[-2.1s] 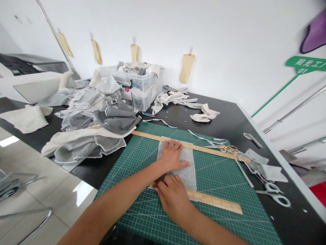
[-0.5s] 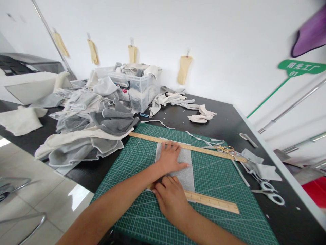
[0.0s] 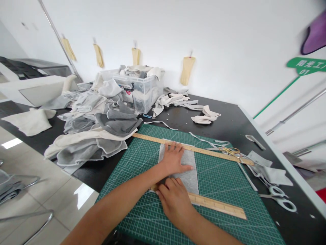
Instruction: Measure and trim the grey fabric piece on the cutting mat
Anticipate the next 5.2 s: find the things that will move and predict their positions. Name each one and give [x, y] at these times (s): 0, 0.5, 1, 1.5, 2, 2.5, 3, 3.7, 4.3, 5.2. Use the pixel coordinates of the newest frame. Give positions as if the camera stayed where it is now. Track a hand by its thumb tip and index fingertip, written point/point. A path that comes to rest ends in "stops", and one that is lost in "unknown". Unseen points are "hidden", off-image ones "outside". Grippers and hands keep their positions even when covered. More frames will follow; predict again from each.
pink tailor's chalk: hidden hidden hidden hidden hidden [189, 144] [188, 143] [190, 145] [183, 142] [166, 139]
right hand: [160, 191]/[159, 193] [160, 191]/[159, 193] [159, 191]/[159, 192] [156, 202]/[158, 189] [172, 154]/[173, 152] [188, 144]/[186, 144] [188, 143]/[186, 144] [191, 145]/[189, 147] [183, 143]/[180, 143] [166, 138]/[164, 141]

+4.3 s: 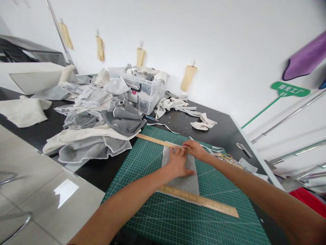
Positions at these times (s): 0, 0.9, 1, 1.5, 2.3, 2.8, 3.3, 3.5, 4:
pink tailor's chalk: [185, 146] [170, 142] [168, 142] hidden hidden [197, 147] [202, 152] [204, 154] [221, 171]
left hand: [197, 173]/[187, 150] [196, 173]/[186, 149] [196, 174]/[185, 150] [196, 174]/[185, 151] [198, 174]/[188, 151] [197, 174]/[187, 152] [196, 175]/[188, 153] [196, 168]/[188, 154] [185, 156]/[187, 154]
right hand: [185, 146]/[182, 147] [170, 141]/[167, 143] [169, 141]/[166, 143] [168, 144]/[168, 146] [196, 152]/[192, 153] [199, 147]/[196, 146] [203, 151]/[200, 150] [205, 153]/[202, 153] [220, 169]/[220, 171]

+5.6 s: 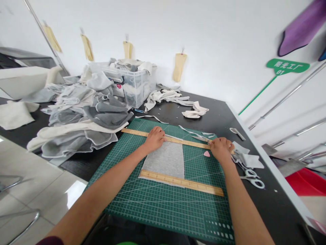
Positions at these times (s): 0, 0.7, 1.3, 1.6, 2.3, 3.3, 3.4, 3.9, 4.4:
grey fabric piece: [165, 158] [165, 158] [165, 158] [165, 158] [165, 158] [165, 158] [165, 158] [172, 156] [178, 157]
long narrow wooden ruler: [179, 141] [179, 141] [181, 136] [187, 136] stops
wide wooden ruler: [180, 182] [180, 182] [180, 182] [180, 182] [180, 182] [192, 170] [195, 170] [230, 170] [228, 172]
gold-handled scissors: [209, 142] [208, 135] [197, 137] [199, 138] [185, 139] [175, 157] [177, 157] [209, 143] [207, 142]
left hand: [165, 139]/[164, 138] [165, 138]/[165, 139] [170, 142]/[170, 142] [170, 143]/[170, 140] [165, 138]/[162, 139] [158, 123]/[154, 131] [158, 124]/[154, 132] [167, 140]/[163, 142] [170, 140]/[169, 142]
right hand: [212, 142]/[214, 142] [200, 137]/[204, 137] [197, 140]/[199, 142] [200, 140]/[202, 143] [181, 141]/[185, 146] [173, 169]/[179, 166] [177, 169]/[181, 166] [207, 148]/[211, 153] [208, 144]/[209, 147]

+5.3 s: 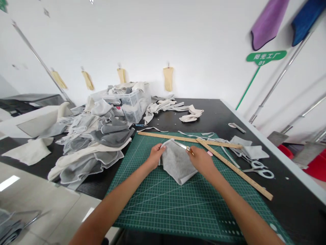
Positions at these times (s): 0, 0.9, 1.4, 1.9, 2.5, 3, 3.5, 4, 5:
grey fabric piece: [178, 162] [172, 159] [172, 158] [170, 158] [177, 154] [176, 154] [173, 153] [176, 154] [158, 191]
gold-handled scissors: [187, 148] [188, 152] [189, 152] [186, 146] [189, 156] [184, 157] [176, 157] [172, 162] [173, 206]
left hand: [167, 146]/[166, 149] [161, 154]/[164, 153] [166, 147]/[161, 151] [163, 150]/[166, 145] [167, 158]/[172, 152] [158, 163]/[162, 149] [158, 162]/[160, 150] [164, 158]/[160, 152] [150, 204]/[157, 200]
right hand: [188, 151]/[191, 155] [189, 154]/[190, 154] [189, 153]/[190, 154] [182, 149]/[184, 154] [183, 151]/[181, 154] [182, 154]/[180, 154] [176, 157]/[173, 158] [170, 162]/[171, 165] [181, 217]/[177, 208]

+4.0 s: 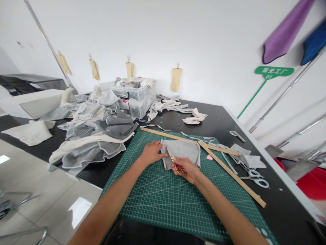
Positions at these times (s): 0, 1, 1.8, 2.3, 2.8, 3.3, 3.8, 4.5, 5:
grey fabric piece: [181, 153] [166, 185] [166, 185] [166, 185] [166, 185] [163, 188] [169, 184] [166, 187] [166, 186]
gold-handled scissors: [174, 161] [174, 201] [155, 233] [157, 236] outside [152, 237] [175, 236] [156, 234] [158, 234]
left hand: [166, 155]/[162, 150] [150, 198]/[158, 195] [148, 199]/[152, 202] [148, 203]/[150, 199] [148, 203]/[152, 201] [146, 202]/[152, 198] [154, 203]/[161, 202] [150, 206]/[157, 206] [154, 208]/[157, 204]
right hand: [172, 160]/[173, 163] [182, 212]/[177, 204] outside/[157, 241] outside outside outside outside outside outside

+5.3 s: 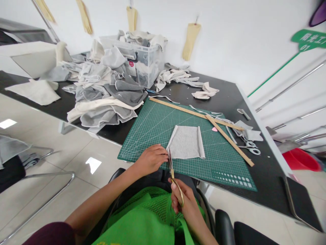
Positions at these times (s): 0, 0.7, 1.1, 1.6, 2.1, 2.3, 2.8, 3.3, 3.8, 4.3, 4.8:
gold-handled scissors: [172, 174] [172, 175] [172, 175] [171, 176] [172, 177] [171, 175] [170, 169] stops
right hand: [172, 182]/[167, 182] [170, 184]/[165, 182] [169, 185]/[165, 183] [169, 186]/[165, 186] [170, 187]/[165, 186] [170, 185]/[165, 182] [170, 177]/[165, 179] [171, 175]/[166, 178] [168, 176]/[166, 183] stops

